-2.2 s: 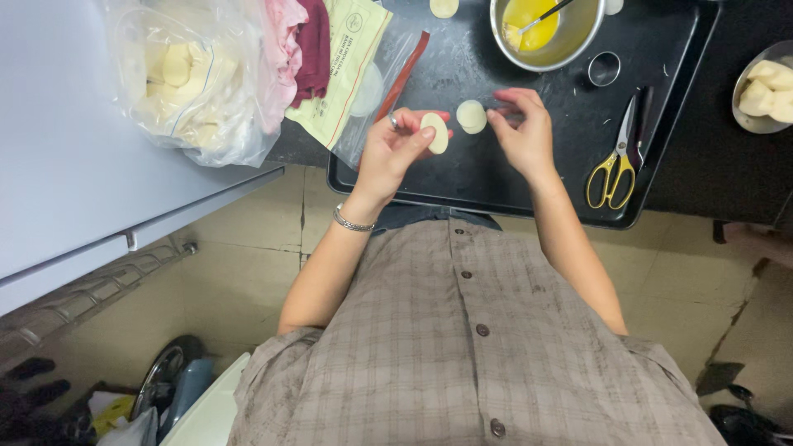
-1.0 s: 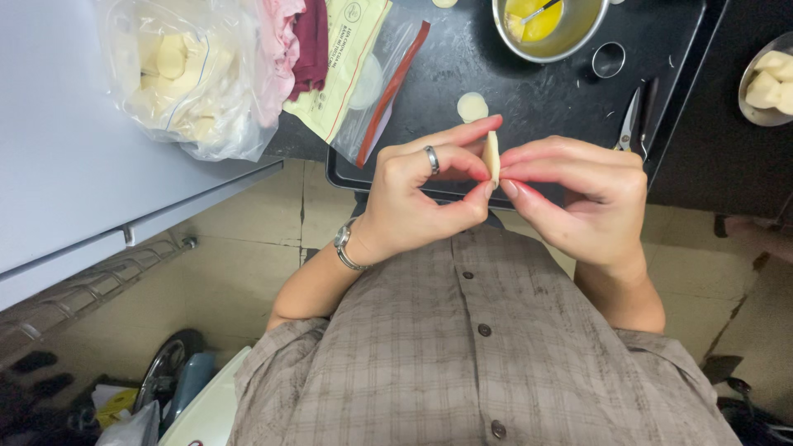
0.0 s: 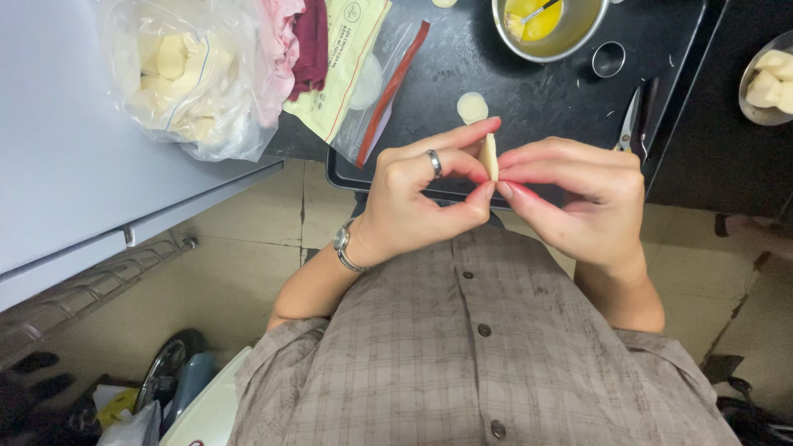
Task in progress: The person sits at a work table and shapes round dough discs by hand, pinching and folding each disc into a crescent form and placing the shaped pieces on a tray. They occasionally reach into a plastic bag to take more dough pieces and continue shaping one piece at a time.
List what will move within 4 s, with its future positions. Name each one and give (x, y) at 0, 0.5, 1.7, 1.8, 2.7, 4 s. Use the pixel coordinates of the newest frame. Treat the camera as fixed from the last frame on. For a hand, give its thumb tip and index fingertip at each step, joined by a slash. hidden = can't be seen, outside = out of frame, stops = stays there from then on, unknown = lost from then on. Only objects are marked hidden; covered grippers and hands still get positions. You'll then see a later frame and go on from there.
thin stack of dough discs: (489, 157) (489, 158) (479, 154) (466, 151) (486, 145) (491, 154)
thin round dough disc: hidden hidden (524, 125) (533, 96) (469, 101) (469, 101)
left hand: (484, 190)/(481, 176) (487, 191)/(481, 177) (467, 169)/(447, 175) (456, 161)/(439, 169) (487, 177)/(485, 165) (490, 183)/(483, 175)
right hand: (506, 184)/(506, 171) (506, 188)/(508, 172) (557, 118)/(549, 118) (561, 100)/(551, 98) (502, 174)/(505, 161) (502, 192)/(507, 172)

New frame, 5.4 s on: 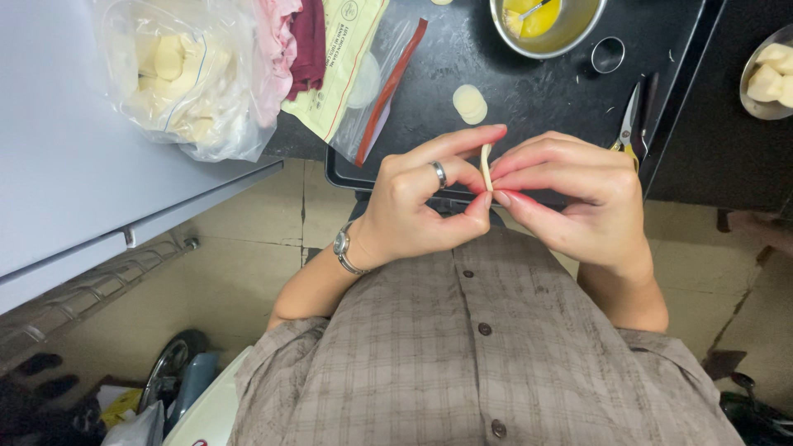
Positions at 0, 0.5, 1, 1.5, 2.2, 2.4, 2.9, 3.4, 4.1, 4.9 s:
thin stack of dough discs: (486, 167) (485, 171) (484, 172) (483, 172) (489, 157) (487, 176) (443, 147) (435, 139) (451, 138) (477, 151)
thin round dough disc: hidden hidden hidden hidden (502, 167) (505, 161) (516, 117) (472, 108) (478, 94) hidden
left hand: (487, 196)/(479, 185) (487, 198)/(476, 190) (485, 198)/(477, 190) (479, 195)/(479, 184) (480, 183)/(475, 182) (478, 191)/(469, 192) (436, 154)/(425, 165) (429, 144)/(420, 157) (447, 146)/(442, 149) (479, 182)/(473, 170)
right hand: (501, 196)/(500, 181) (497, 201)/(497, 184) (496, 200)/(496, 184) (495, 182)/(502, 172) (495, 181)/(510, 152) (510, 158)/(513, 153) (531, 106)/(528, 104) (458, 107)/(467, 87) (472, 126)/(476, 112) (495, 176)/(498, 164)

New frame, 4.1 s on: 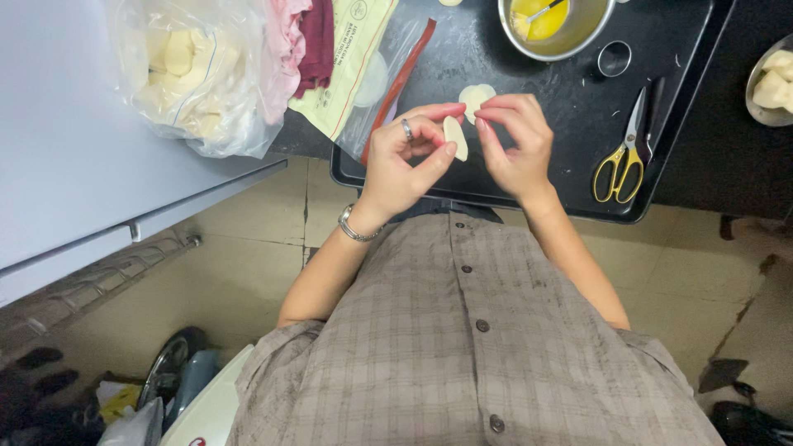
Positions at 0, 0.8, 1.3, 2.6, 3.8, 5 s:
thin stack of dough discs: (456, 138) (482, 150) (483, 159) (482, 158) (487, 150) (485, 149)
left hand: (452, 145)/(447, 149) (484, 181)/(478, 169) (484, 188)/(479, 177) (486, 189)/(475, 180) (488, 177)/(479, 170) (484, 182)/(482, 170)
right hand: (477, 126)/(482, 113) (500, 176)/(503, 163) (503, 183)/(505, 172) (493, 185)/(502, 173) (496, 178)/(505, 165) (499, 181)/(504, 162)

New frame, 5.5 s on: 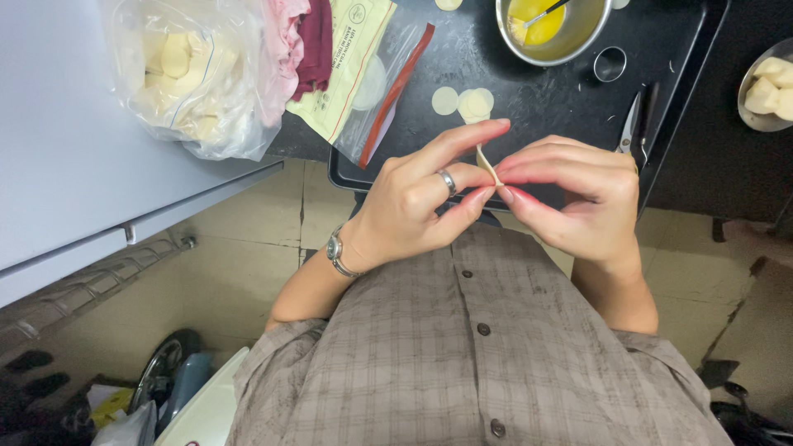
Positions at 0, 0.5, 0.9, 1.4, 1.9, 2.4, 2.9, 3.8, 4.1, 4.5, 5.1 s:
thin stack of dough discs: (487, 165) (489, 172) (488, 173) (489, 172) (478, 110) (467, 111) (449, 111) (445, 112) (441, 134) (441, 141) hidden
small pile of dough discs: (476, 105) (476, 105) (476, 105) (476, 105) (476, 105) (476, 105) (476, 105) (476, 105) (476, 105) (472, 106) (455, 124)
thin round dough disc: hidden hidden hidden hidden (495, 150) (497, 109) (486, 102) (480, 104) (481, 108) hidden hidden
left hand: (487, 192)/(487, 180) (490, 194)/(487, 187) (489, 199)/(490, 186) (485, 197)/(485, 183) (480, 168)/(473, 156) (455, 114)/(461, 111) (453, 105)/(453, 95) (458, 106)/(448, 101) (456, 130)/(444, 127) (457, 138)/(444, 134) (467, 127)/(453, 121)
right hand: (505, 189)/(508, 171) (511, 193)/(509, 179) (507, 193)/(505, 179) (505, 184)/(507, 174) (506, 145)/(513, 142) (510, 96)/(510, 96) (470, 103)/(477, 83) (470, 106)/(473, 87) (469, 107)/(475, 97) (461, 113)/(472, 92) (449, 119)/(440, 111)

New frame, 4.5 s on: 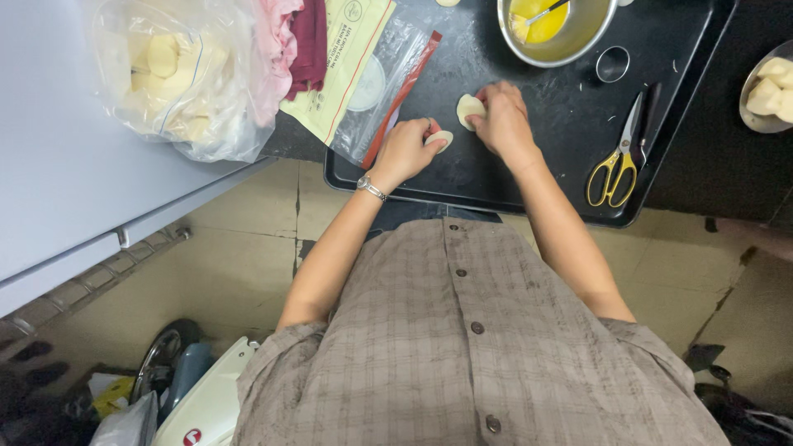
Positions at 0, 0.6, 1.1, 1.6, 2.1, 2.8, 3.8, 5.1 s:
small pile of dough discs: (471, 111) (454, 132) (387, 131) (332, 105) hidden hidden hidden hidden
thick stack of dough discs: hidden hidden hidden hidden hidden (255, 101) (473, 145) (485, 177)
clear zip bag with red seal: (380, 89) (380, 89) (374, 73) (362, 64) (387, 119) (380, 99) stops
left hand: (455, 137)/(442, 133) (465, 127)/(451, 120) (364, 99)/(360, 91) (342, 92)/(339, 87) (396, 81)/(391, 47) (288, 128)/(282, 118) (448, 183)/(439, 155) (476, 214)/(471, 201)
right hand: (459, 111)/(470, 90) (447, 120)/(439, 111) (381, 115)/(377, 106) (341, 71)/(345, 65) (272, 86)/(267, 74) (251, 126)/(248, 92) (465, 179)/(489, 150) (498, 204)/(501, 188)

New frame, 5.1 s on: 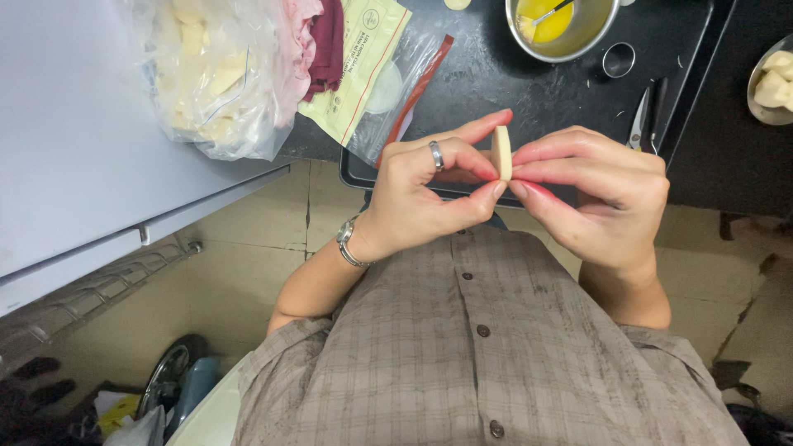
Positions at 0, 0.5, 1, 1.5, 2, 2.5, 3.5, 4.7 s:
left hand: (494, 191)/(488, 178) (497, 186)/(490, 177) (494, 183)/(490, 174) (499, 180)/(488, 167) (487, 182)/(483, 169) (487, 183)/(466, 177) (492, 177)/(486, 162) (490, 179)/(483, 167)
right hand: (516, 181)/(518, 162) (518, 180)/(520, 160) (514, 174)/(520, 157) (512, 171)/(518, 157) (499, 176)/(514, 159) (525, 145)/(541, 144) (512, 170)/(518, 154) (508, 176)/(512, 157)

